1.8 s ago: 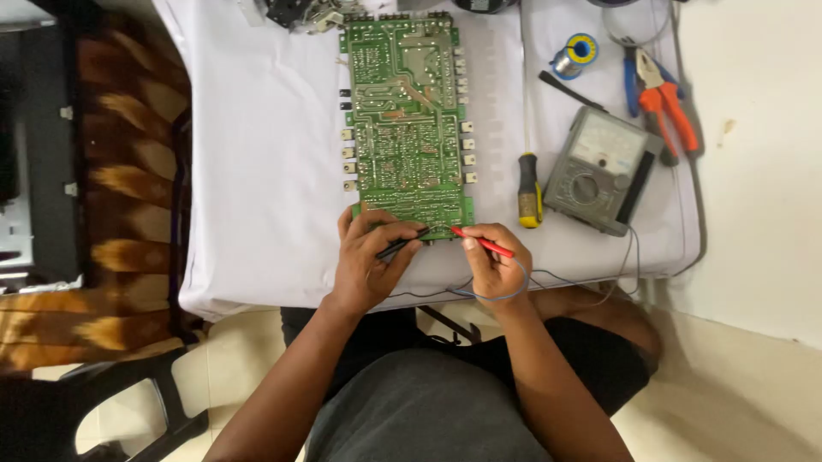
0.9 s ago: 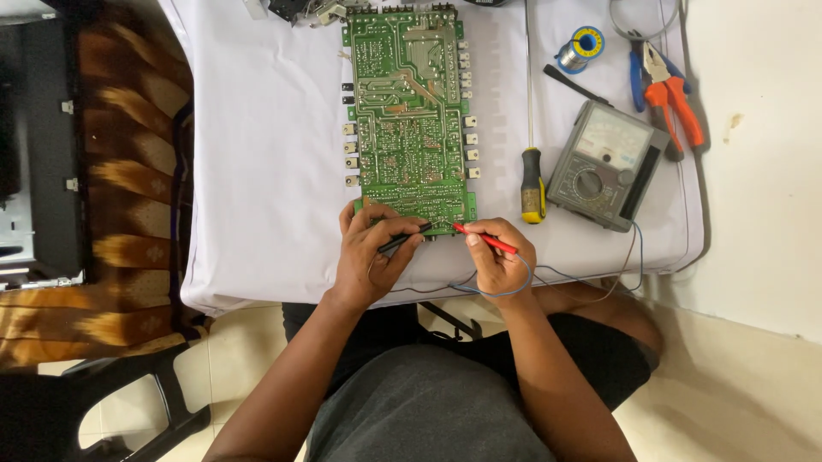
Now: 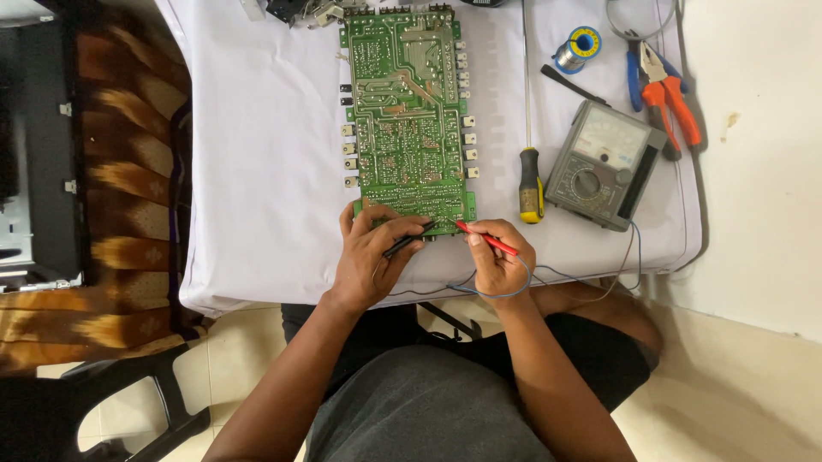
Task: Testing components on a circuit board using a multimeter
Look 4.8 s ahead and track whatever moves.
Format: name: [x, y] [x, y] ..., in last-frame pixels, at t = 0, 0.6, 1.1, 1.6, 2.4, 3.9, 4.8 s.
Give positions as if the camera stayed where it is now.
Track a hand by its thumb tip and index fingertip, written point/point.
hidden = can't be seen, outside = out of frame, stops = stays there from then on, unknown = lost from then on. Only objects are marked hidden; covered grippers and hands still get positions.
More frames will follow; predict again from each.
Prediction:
red multimeter probe: [489, 239] [488, 237] [488, 239] [487, 239] [488, 241] [501, 226] [502, 226]
black multimeter probe: [407, 240] [407, 239] [406, 239] [405, 239] [405, 239] [392, 228] [396, 227]
right hand: [475, 233]/[472, 230] [475, 232]/[471, 229] [474, 231]/[470, 228] [475, 232]/[471, 229] [475, 232]/[471, 231] [481, 214]/[479, 213] [480, 214]/[477, 213]

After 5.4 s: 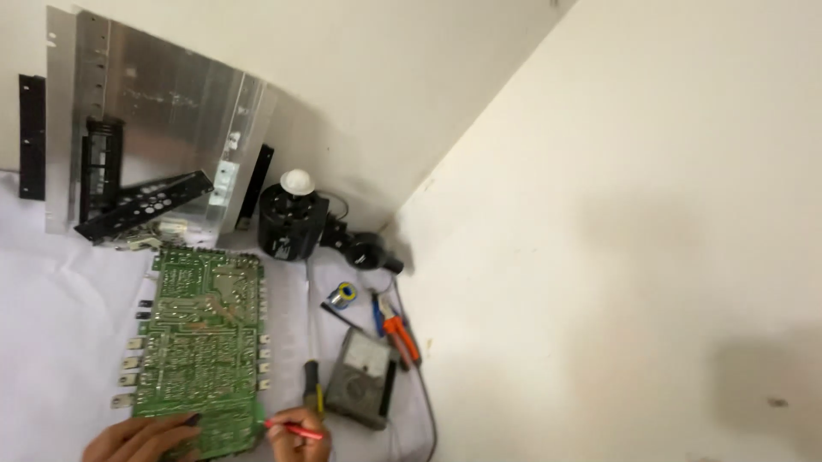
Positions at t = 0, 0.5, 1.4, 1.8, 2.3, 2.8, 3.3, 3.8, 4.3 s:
red multimeter probe: [294, 430] [424, 386] [445, 403] stops
black multimeter probe: [184, 432] [242, 431] [337, 429] [340, 428] [339, 432] [320, 430] [320, 433] [320, 437] [327, 441]
right hand: [282, 424]/[280, 419] [381, 373]/[380, 371] [431, 406]/[428, 401] [425, 408]/[423, 405] [428, 408]/[426, 404] [435, 407]/[433, 405] [436, 404]/[433, 403] [433, 407]/[432, 401] [431, 404]/[429, 398]

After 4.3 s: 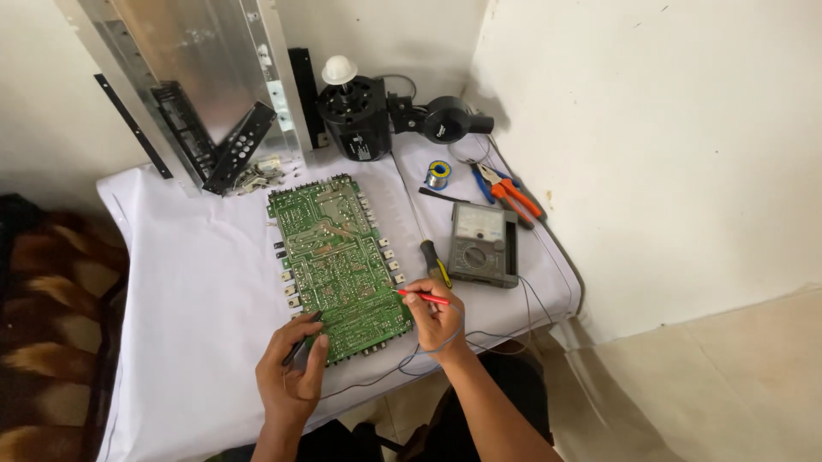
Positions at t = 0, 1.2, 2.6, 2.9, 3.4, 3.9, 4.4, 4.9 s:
red multimeter probe: [424, 296] [405, 316] [389, 324] stops
black multimeter probe: [299, 341] [310, 333] [318, 341] stops
left hand: [323, 338]/[321, 328] [325, 326]/[322, 312] [334, 330]/[331, 328] stops
right hand: [411, 295]/[409, 290] [391, 317]/[389, 313] [380, 330]/[373, 323] stops

